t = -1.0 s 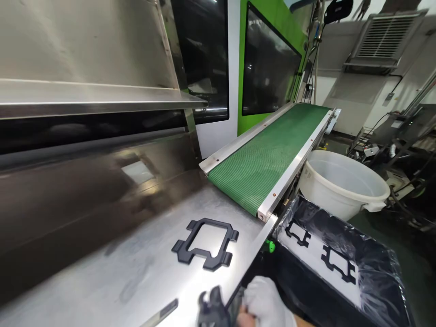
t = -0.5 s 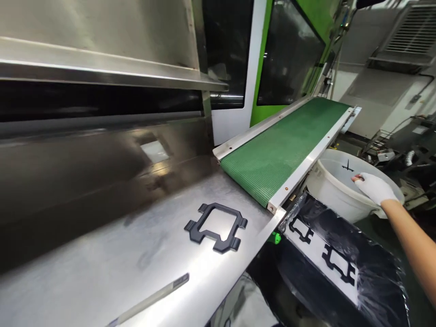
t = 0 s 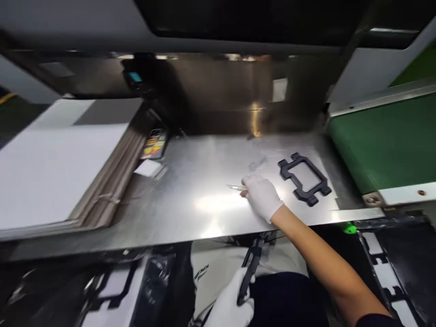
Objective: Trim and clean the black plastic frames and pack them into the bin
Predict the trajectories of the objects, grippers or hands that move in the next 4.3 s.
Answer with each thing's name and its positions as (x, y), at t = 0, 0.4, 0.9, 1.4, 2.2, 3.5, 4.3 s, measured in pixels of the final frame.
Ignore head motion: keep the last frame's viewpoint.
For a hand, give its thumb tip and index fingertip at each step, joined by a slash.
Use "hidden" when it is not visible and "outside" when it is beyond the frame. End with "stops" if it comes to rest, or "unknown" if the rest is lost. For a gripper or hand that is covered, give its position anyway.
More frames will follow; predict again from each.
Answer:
black plastic frame: hidden (231, 276) (240, 270) (243, 270) (243, 270) (225, 290) (224, 288)
slim metal utility knife: (238, 188) (215, 260) (239, 279) (242, 283) (242, 283) (241, 299) (243, 299)
right hand: (245, 190)/(245, 188) (237, 261)/(239, 272) (245, 291)/(239, 289) (246, 296)/(243, 300) (248, 293)/(252, 312) (248, 307)/(255, 320) (250, 308)/(257, 320)

